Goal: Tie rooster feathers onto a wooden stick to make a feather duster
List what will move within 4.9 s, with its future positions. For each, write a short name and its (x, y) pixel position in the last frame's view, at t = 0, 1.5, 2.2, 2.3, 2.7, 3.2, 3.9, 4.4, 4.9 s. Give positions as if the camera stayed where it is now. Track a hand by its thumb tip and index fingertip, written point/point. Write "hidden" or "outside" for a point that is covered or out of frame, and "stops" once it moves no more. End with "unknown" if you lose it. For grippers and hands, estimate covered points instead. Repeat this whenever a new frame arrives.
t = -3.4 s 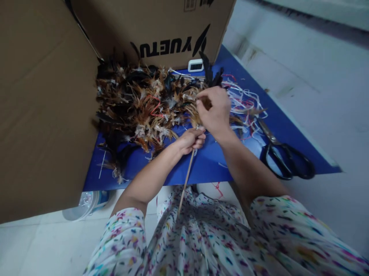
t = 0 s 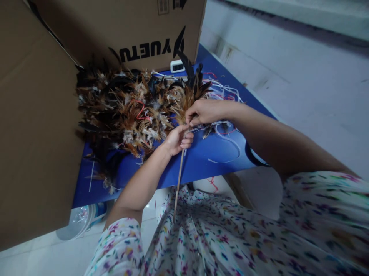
wooden stick with feather bunch: (186, 119) (189, 130) (189, 126) (189, 127) (189, 125) (189, 125) (190, 124) (189, 126) (189, 127)
small brown and white feather: hidden hidden hidden hidden (157, 116) (163, 94) (156, 101) (186, 126) (191, 127)
left hand: (190, 125)/(189, 130) (195, 131)/(191, 134) (195, 130)/(190, 135) (195, 130)/(190, 135) (195, 130)/(191, 134) (194, 130)/(189, 135) (194, 129)/(189, 135) (194, 130)/(190, 133) (197, 132)/(190, 135)
right hand: (190, 124)/(188, 127) (160, 124)/(155, 124) (162, 121)/(159, 121) (169, 127)/(164, 128) (161, 120)/(160, 119) (154, 103)/(153, 99) (155, 99)/(155, 96) (184, 127)/(182, 125) (182, 127)/(185, 125)

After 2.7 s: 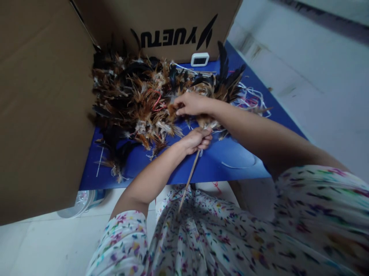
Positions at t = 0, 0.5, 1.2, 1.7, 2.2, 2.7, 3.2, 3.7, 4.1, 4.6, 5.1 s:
wooden stick with feather bunch: (208, 123) (208, 123) (208, 122) (207, 124) (208, 125) (209, 125) (207, 125) (206, 115) (209, 111) (208, 108) (211, 109)
small brown and white feather: (172, 110) (185, 85) (180, 91) (206, 123) (211, 125) (212, 126) (212, 127) (217, 118) hidden hidden hidden
left hand: (213, 129)/(208, 133) (212, 129)/(206, 133) (212, 128)/(206, 133) (212, 129)/(207, 131) (215, 132)/(207, 134) (216, 131)/(207, 134) (213, 130)/(206, 132) (213, 124)/(202, 130) (215, 127)/(206, 131) (215, 128)/(209, 130) (206, 119)/(210, 128)
right hand: (177, 114)/(175, 113) (174, 94)/(173, 90) (179, 89)/(180, 85) (204, 124)/(202, 121) (201, 124)/(204, 123) (206, 124)/(203, 125) (198, 125)/(201, 123) (222, 113)/(223, 117) (199, 122)/(200, 123) (196, 113)/(197, 117) (200, 112)/(200, 116)

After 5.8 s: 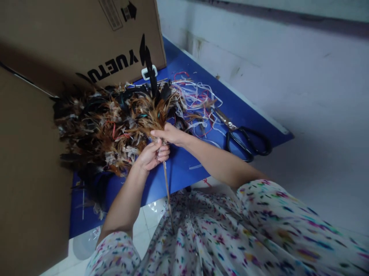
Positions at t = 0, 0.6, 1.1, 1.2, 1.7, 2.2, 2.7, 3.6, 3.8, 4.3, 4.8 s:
wooden stick with feather bunch: (159, 125) (157, 126) (151, 129) (150, 129) (149, 129) (149, 129) (148, 129) (150, 131) (150, 130) (154, 131) (155, 131)
red string piece: hidden hidden hidden hidden (205, 97) (203, 84) (199, 61) (171, 134) (169, 135) (163, 141) (163, 140)
left hand: (164, 138)/(163, 145) (165, 139)/(161, 146) (158, 136)/(154, 143) (156, 135)/(153, 142) (155, 135)/(152, 141) (155, 135)/(152, 142) (155, 135)/(151, 142) (156, 135)/(155, 141) (156, 134)/(157, 140) (161, 136)/(163, 141) (161, 137)/(162, 142)

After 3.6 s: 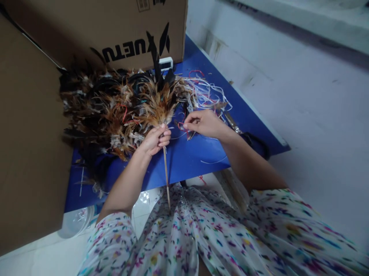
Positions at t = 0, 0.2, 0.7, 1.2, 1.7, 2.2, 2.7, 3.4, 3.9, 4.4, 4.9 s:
wooden stick with feather bunch: (162, 120) (162, 118) (166, 120) (167, 121) (169, 122) (169, 122) (169, 123) (166, 121) (168, 121) stops
red string piece: (182, 126) (180, 127) (173, 131) (174, 131) (179, 127) (176, 131) (181, 129) (176, 130) stops
left hand: (167, 124)/(165, 131) (167, 124)/(167, 130) (172, 126)/(173, 132) (172, 127)/(171, 133) (174, 128)/(169, 134) (175, 129)/(169, 136) (175, 129)/(173, 136) (173, 127)/(166, 136) (175, 126)/(168, 136) stops
right hand: (184, 126)/(186, 127) (181, 126)/(183, 128) (175, 128)/(178, 129) (181, 118)/(186, 120) (193, 106)/(199, 112) (182, 132)/(180, 132) (187, 129)/(187, 130) (182, 128)/(180, 130) (176, 130)/(175, 132) stops

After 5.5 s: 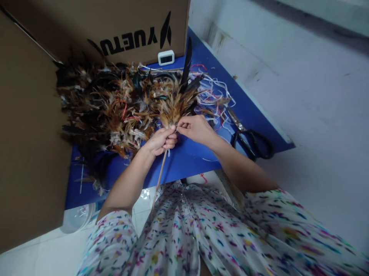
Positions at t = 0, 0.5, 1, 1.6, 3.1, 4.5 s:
wooden stick with feather bunch: (172, 120) (174, 122) (176, 126) (177, 129) (187, 130) (169, 116)
red string piece: (176, 127) (178, 129) hidden hidden (191, 147) (173, 127)
left hand: (178, 126)/(172, 133) (181, 128)/(172, 135) (185, 132)/(176, 140) (185, 128)/(178, 139) (184, 139)/(179, 148) (173, 120)/(170, 128)
right hand: (180, 128)/(178, 130) (180, 128)/(179, 132) (176, 126)/(181, 129) (159, 131)/(158, 128) (174, 135)/(181, 138) (177, 129)/(174, 132)

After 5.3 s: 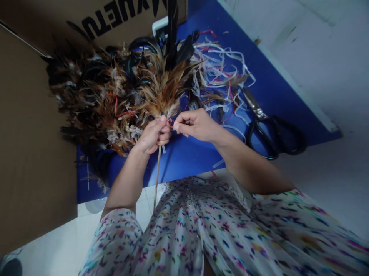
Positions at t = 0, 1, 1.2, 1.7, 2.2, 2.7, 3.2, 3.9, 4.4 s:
right hand: (173, 127)/(176, 131) (174, 121)/(179, 123) (177, 119)/(180, 121) (177, 118)/(180, 120) (173, 126)/(177, 126) (174, 121)/(176, 121) (173, 122)/(172, 121) (173, 126)/(169, 132) (170, 118)/(175, 118)

